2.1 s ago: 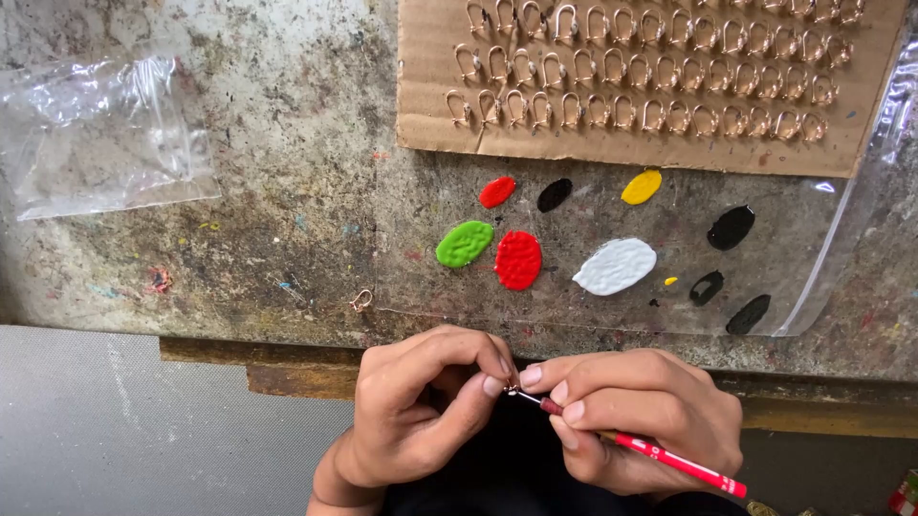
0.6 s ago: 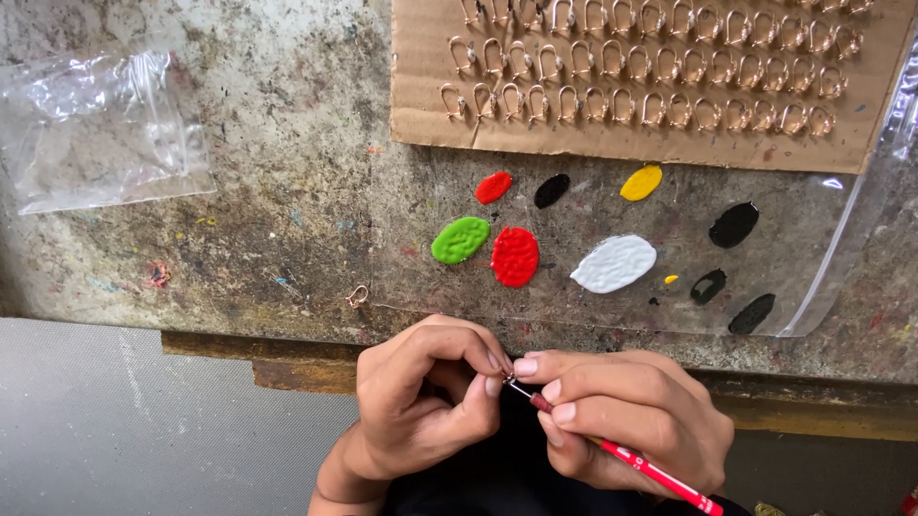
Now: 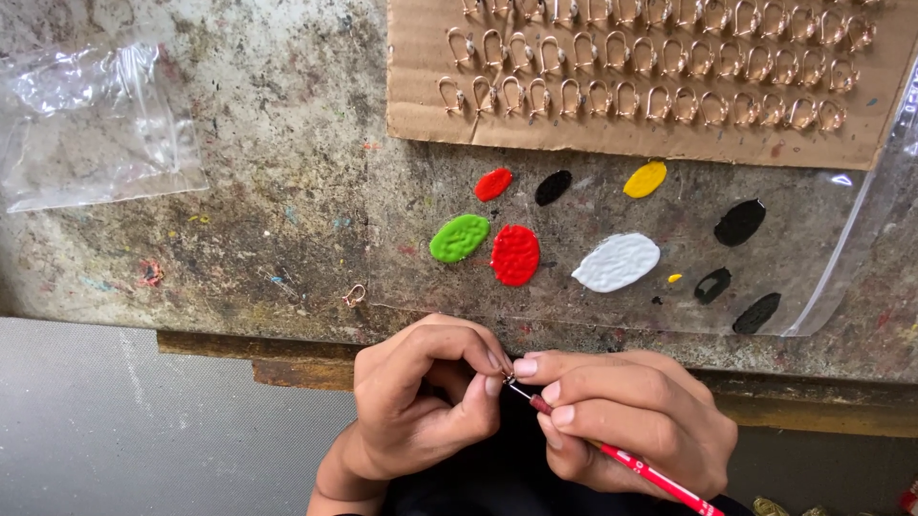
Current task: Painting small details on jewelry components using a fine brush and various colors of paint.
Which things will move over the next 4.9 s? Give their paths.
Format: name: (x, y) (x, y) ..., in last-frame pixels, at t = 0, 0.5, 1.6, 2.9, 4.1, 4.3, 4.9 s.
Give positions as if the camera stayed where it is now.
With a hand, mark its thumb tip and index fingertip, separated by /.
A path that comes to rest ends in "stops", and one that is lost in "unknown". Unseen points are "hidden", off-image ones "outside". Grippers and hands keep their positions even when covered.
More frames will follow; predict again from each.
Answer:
red fine-tipped brush: (617, 453) (619, 446) (602, 441) stops

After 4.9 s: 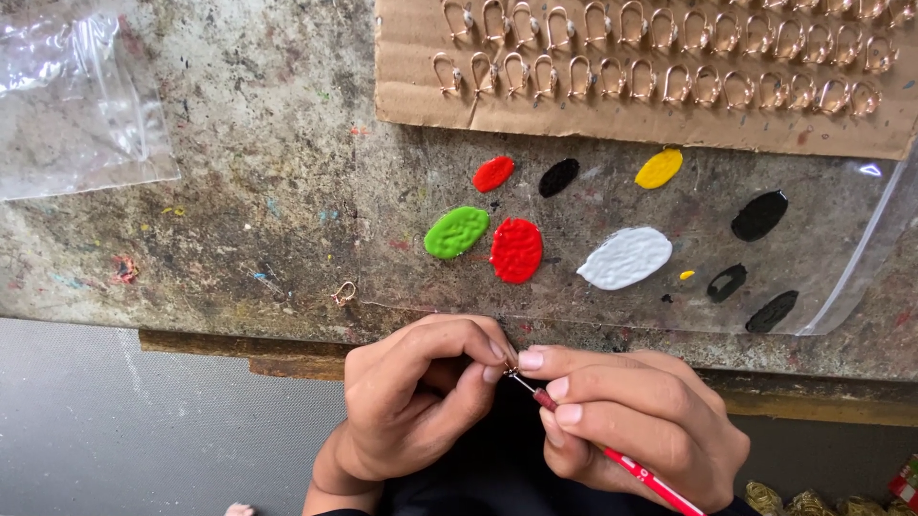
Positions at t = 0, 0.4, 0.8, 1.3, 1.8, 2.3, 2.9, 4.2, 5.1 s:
red fine-tipped brush: (610, 453) (611, 454) (610, 454) (610, 452) (609, 453) (618, 451) (707, 490) (904, 434) (888, 435)
small rose-gold earring hook: (509, 370) (510, 371) (510, 370) (510, 371) (510, 371) (509, 374) (508, 395) (503, 388) (502, 382)
left hand: (495, 362)/(491, 356) (494, 360)/(490, 355) (495, 362)/(491, 357) (495, 362)/(491, 357) (495, 363)/(491, 357) (494, 364)/(493, 360) (491, 383)/(488, 379) (496, 381)/(479, 381) (491, 366)/(481, 371)
right hand: (544, 407)/(566, 415) (546, 410)/(568, 415) (543, 408)/(566, 417) (544, 409)/(567, 417) (544, 411)/(569, 416) (551, 410)/(579, 415) (646, 442)/(655, 441) (869, 381)/(873, 393) (850, 387)/(854, 393)

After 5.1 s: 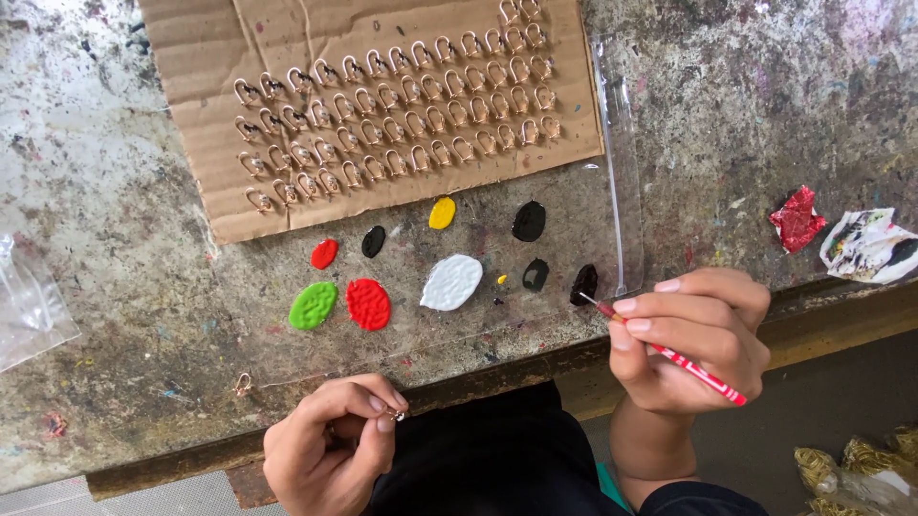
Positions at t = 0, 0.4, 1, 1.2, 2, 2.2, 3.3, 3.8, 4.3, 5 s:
red fine-tipped brush: (663, 350) (671, 357) (482, 454) (476, 446) (467, 446) (467, 445) (466, 448) stops
small rose-gold earring hook: (397, 414) (397, 419) (388, 419) (386, 419) stops
left hand: (385, 404)/(375, 411) (385, 409)/(376, 415) (379, 413)/(369, 416) (378, 410)/(365, 412) (373, 414)/(364, 410) stops
right hand: (624, 323)/(638, 327) (631, 333)/(655, 335) (424, 448)/(438, 441) (419, 436)/(437, 434) (412, 428)/(426, 434) (411, 431)/(426, 434) (411, 437)/(425, 434) (418, 441)/(430, 435) stops

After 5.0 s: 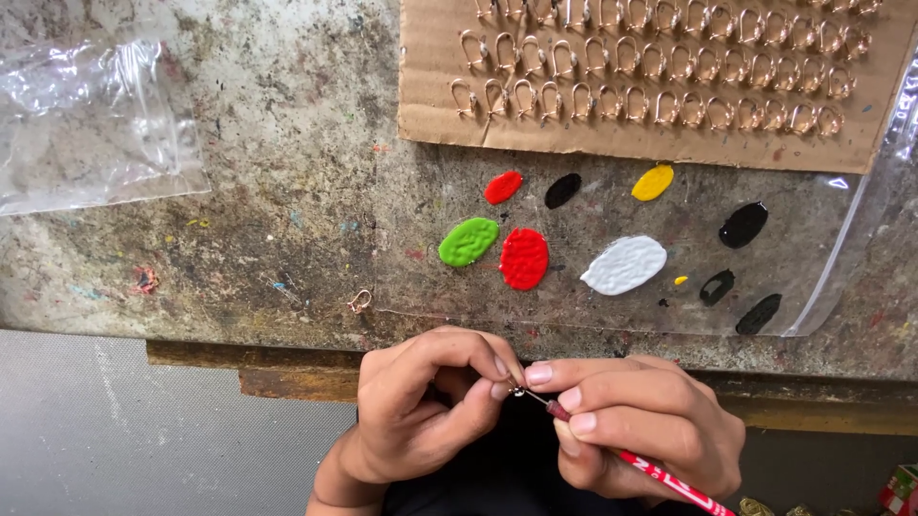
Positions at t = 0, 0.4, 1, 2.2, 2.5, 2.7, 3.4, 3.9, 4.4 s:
red fine-tipped brush: (630, 457) (683, 485) (881, 416) (678, 475) (650, 451) (643, 447) stops
small rose-gold earring hook: (516, 390) (524, 388) (520, 397) (532, 374) stops
left hand: (505, 378)/(495, 371) (513, 378)/(505, 371) (516, 383)/(500, 386) (518, 365)/(512, 369) (514, 363)/(511, 361) (510, 360)/(508, 361) stops
right hand: (559, 427)/(581, 424) (625, 434)/(665, 457) (841, 360)/(829, 373) (610, 473)/(598, 440) (573, 404)/(586, 415) (563, 404)/(580, 407) (559, 405)/(577, 406) stops

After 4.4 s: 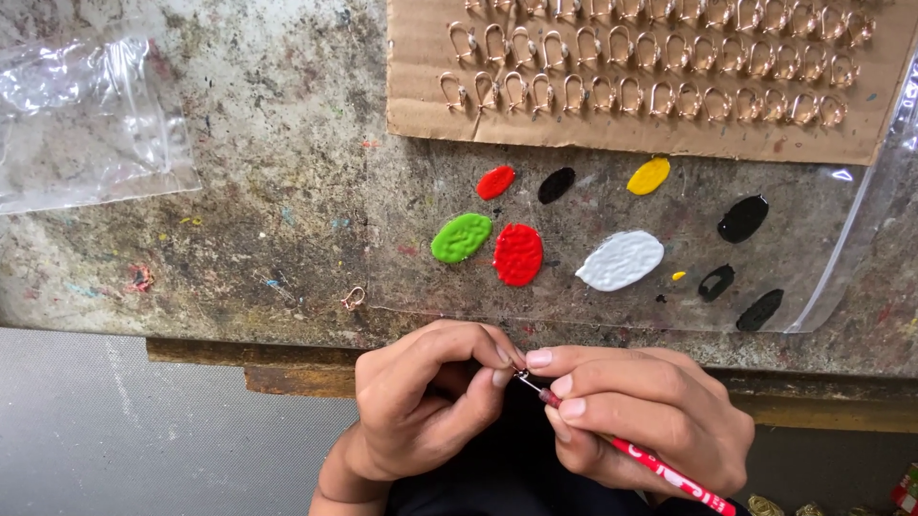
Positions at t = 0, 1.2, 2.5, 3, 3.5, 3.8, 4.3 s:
red fine-tipped brush: (628, 447) (624, 449) (670, 469) (665, 469) (872, 453) (885, 421) (876, 421)
small rose-gold earring hook: (519, 373) (522, 375) (519, 403) (507, 421) (509, 404) stops
left hand: (502, 367)/(496, 360) (504, 368)/(500, 361) (505, 395)/(490, 397) (513, 426)/(495, 428) (513, 404)/(495, 398) (501, 392)/(487, 386) (503, 395)/(493, 391)
right hand: (546, 408)/(569, 410) (551, 416)/(575, 412) (601, 412)/(615, 426) (592, 421)/(620, 428) (819, 398)/(853, 407) (846, 366)/(850, 370) (838, 369)/(842, 373)

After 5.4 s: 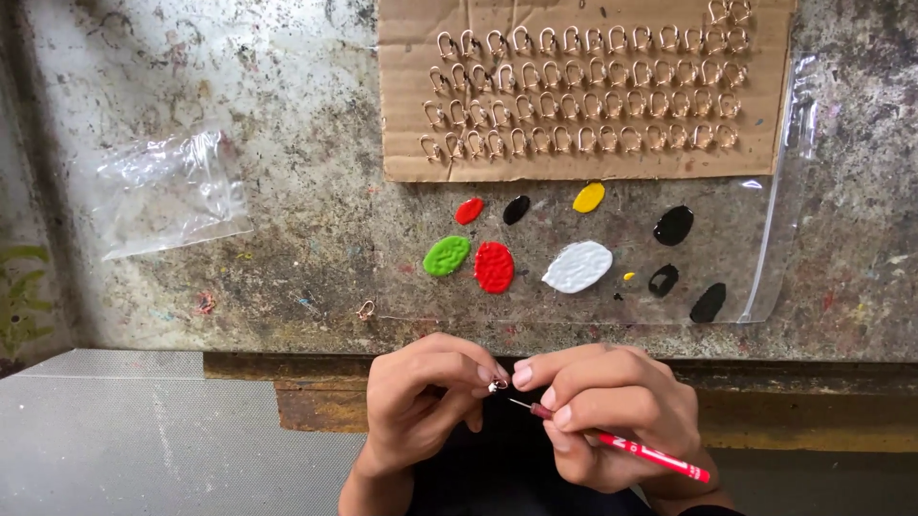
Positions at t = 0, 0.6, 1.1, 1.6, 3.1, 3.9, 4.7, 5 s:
red fine-tipped brush: (610, 440) (589, 430) (586, 430) (584, 428) (580, 424) stops
right hand: (553, 421)/(560, 420) (530, 415)/(543, 413) (528, 409)/(542, 409) (530, 415)/(542, 410) (527, 414)/(535, 409) stops

